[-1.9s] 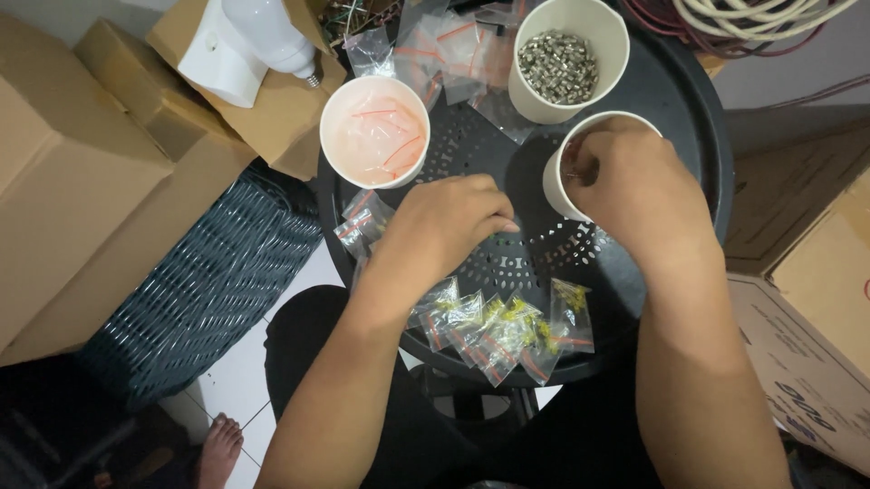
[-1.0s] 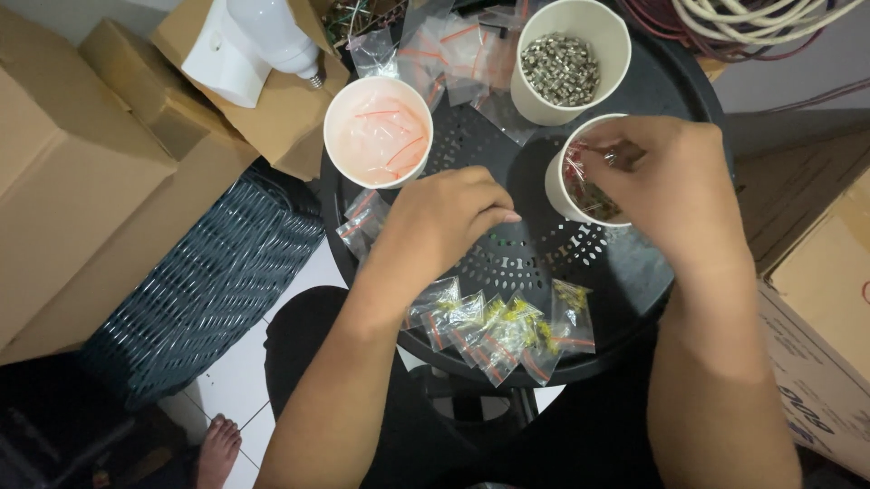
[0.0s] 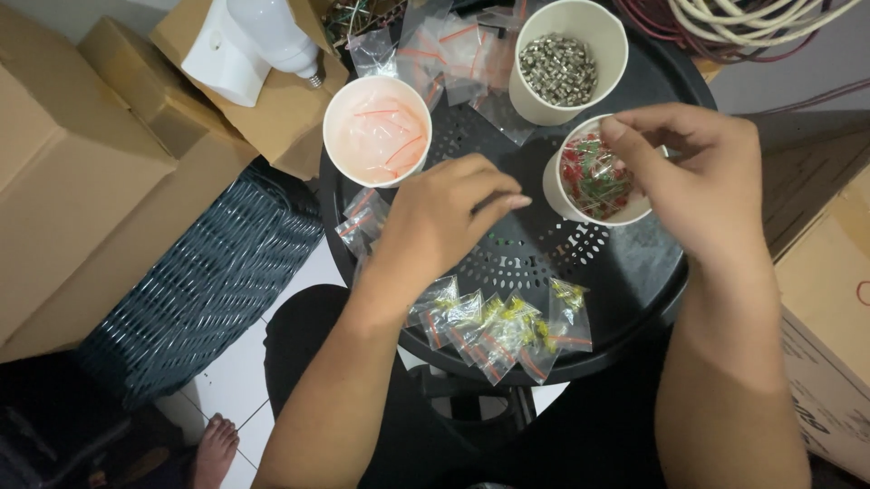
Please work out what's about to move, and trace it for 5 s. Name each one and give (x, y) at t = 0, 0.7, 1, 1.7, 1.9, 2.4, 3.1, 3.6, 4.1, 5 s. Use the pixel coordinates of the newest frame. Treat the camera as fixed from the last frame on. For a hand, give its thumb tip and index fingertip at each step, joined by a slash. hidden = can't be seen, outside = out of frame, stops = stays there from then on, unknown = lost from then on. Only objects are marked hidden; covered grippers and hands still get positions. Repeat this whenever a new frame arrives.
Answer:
left hand: (524, 202)/(518, 192) (530, 180)/(532, 167) (513, 231)/(511, 240) (520, 241)/(518, 248) (506, 238)/(510, 248) (528, 245)/(517, 243) (524, 236)/(522, 231) (526, 236)/(522, 233) (531, 232)/(516, 233) (530, 231)/(516, 233)
right hand: (609, 123)/(606, 125) (564, 169)/(563, 172) (619, 108)/(593, 118) (605, 112)/(591, 117) (611, 110)/(598, 115) (626, 176)/(599, 162) (582, 175)/(595, 154) (587, 168)/(592, 147) (603, 142)/(603, 133) (613, 154)/(605, 134)

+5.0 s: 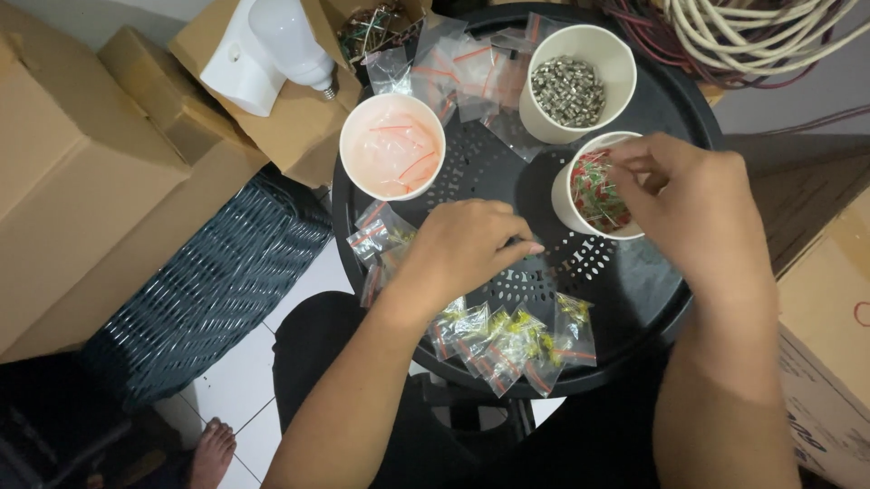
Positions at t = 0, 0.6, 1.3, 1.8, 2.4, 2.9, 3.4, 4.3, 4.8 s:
left hand: (539, 247)/(524, 248) (538, 246)/(525, 248) (534, 240)/(521, 242) (533, 226)/(523, 230) (534, 228)/(522, 233) (534, 228)/(522, 231) (538, 218)/(534, 203) (530, 210)/(542, 201) (531, 248)/(544, 251)
right hand: (622, 175)/(615, 156) (600, 176)/(591, 172) (608, 179)/(611, 151) (591, 195)/(585, 170) (616, 189)/(585, 175) (599, 175)/(587, 175) (608, 148)/(610, 135) (601, 144)/(608, 120) (616, 132)/(622, 122)

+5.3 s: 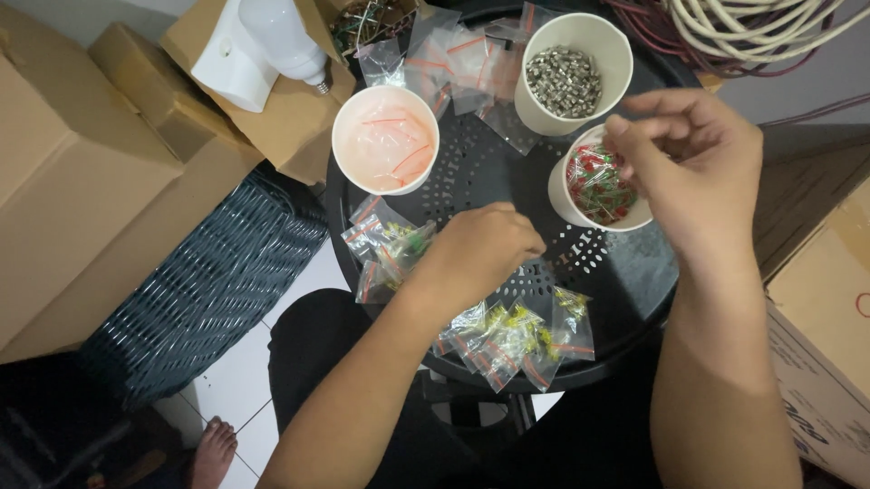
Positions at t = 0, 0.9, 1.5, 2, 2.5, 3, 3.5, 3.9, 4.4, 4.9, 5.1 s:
green LED: hidden hidden hidden (568, 178) (559, 185) (555, 184) (538, 169) hidden hidden hidden hidden
left hand: (529, 255)/(538, 257) (533, 236)/(536, 239) (534, 222)/(544, 219) (543, 200)/(548, 181) (551, 198)/(553, 184) (545, 188)/(547, 188) (519, 169)/(526, 169) (542, 226)/(544, 226) (548, 246)/(541, 244) (553, 251)/(543, 247) (552, 235)/(543, 234)
right hand: (614, 118)/(627, 111) (583, 166)/(598, 165) (597, 171)/(638, 147) (576, 185)/(633, 153) (567, 194)/(632, 174) (563, 187)/(634, 181) (607, 172)/(657, 157) (609, 140)/(656, 137) (607, 143)/(648, 144) (602, 151)/(633, 145) (599, 150)/(633, 146)

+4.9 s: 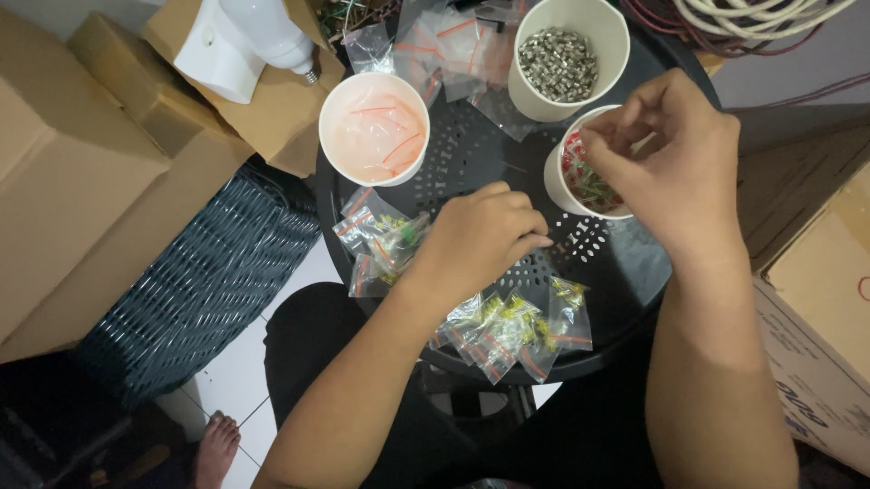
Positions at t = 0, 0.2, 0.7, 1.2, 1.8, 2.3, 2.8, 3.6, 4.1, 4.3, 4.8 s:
small clear zip bag with red seal: (504, 111) (504, 111) (504, 111) (504, 111) (504, 111) (495, 114) (458, 158) (456, 149) (510, 191) stops
left hand: (548, 241)/(538, 237) (545, 225)/(537, 223) (467, 161)/(462, 155) (417, 174)/(406, 175) (455, 226)/(454, 224) (458, 213)/(435, 241) (452, 224)/(448, 227) (453, 221)/(454, 214) (485, 200)/(474, 162) (490, 195)/(486, 176) (495, 201)/(496, 186)
right hand: (596, 136)/(628, 130) (593, 135)/(629, 130) (584, 140)/(615, 143) (529, 168)/(541, 180) (489, 161)/(480, 129) (490, 162)/(485, 132) (459, 184)/(459, 150) (465, 175)/(457, 167) (527, 194)/(520, 196) (546, 185)/(529, 186) (535, 173)/(532, 165)

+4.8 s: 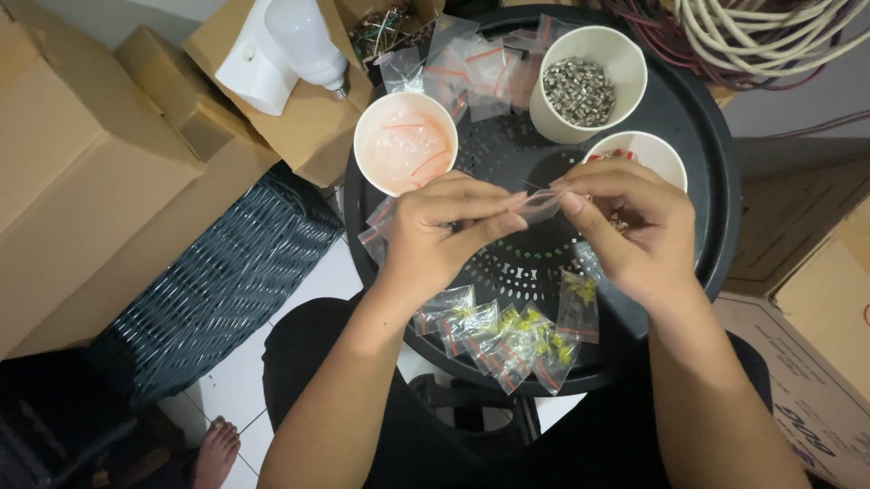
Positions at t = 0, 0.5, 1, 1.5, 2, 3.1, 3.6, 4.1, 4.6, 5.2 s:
small clear zip bag with red seal: (540, 206) (524, 215) (520, 217) (518, 219) (511, 212) (506, 214) (504, 213) (506, 210) (487, 190) (509, 207)
green LED: hidden hidden hidden hidden hidden (540, 178) (526, 191) (522, 187) hidden hidden
left hand: (523, 215)/(525, 201) (529, 237)/(517, 192) (536, 238)/(516, 205) (529, 209)/(521, 202) (535, 231)/(522, 182) (534, 229)/(518, 183) (530, 232)/(518, 179) (531, 225)/(515, 180) (484, 202)/(506, 158) (531, 221)/(522, 173)
right hand: (559, 191)/(557, 183) (539, 208)/(536, 195) (535, 215)/(531, 199) (540, 206)/(535, 199) (530, 215)/(526, 192) (555, 179)/(558, 169) (546, 198)/(540, 185) (548, 195)/(531, 180) (496, 236)/(498, 222) (540, 205)/(524, 187)

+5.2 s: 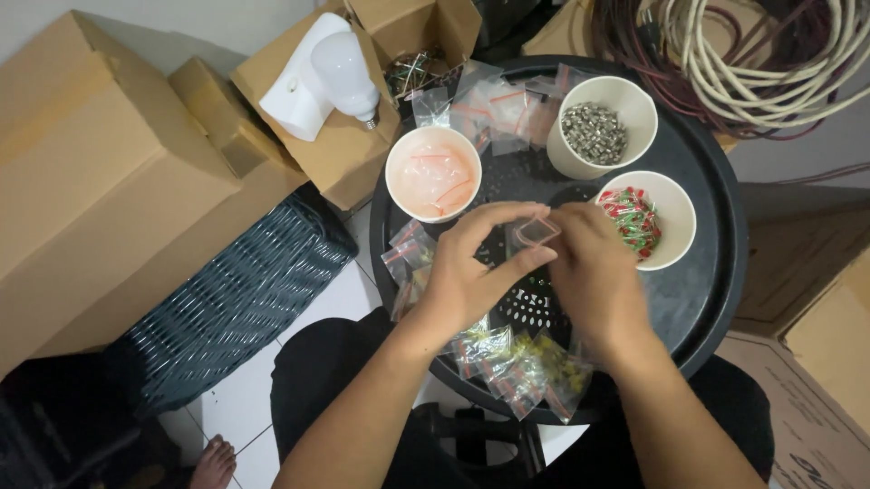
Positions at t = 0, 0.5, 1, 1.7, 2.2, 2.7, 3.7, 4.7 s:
left hand: (552, 247)/(544, 203) (560, 250)/(545, 201) (535, 231)/(537, 195) (550, 243)/(541, 197) (553, 246)/(544, 201) (557, 250)/(544, 201) (554, 242)/(541, 197) (558, 256)/(546, 208)
right hand: (558, 235)/(543, 218) (573, 225)/(569, 216) (569, 216)/(563, 206) (520, 268)/(533, 272) (598, 213)/(600, 206) (581, 214)/(577, 202) (523, 274)/(535, 286) (559, 230)/(555, 225)

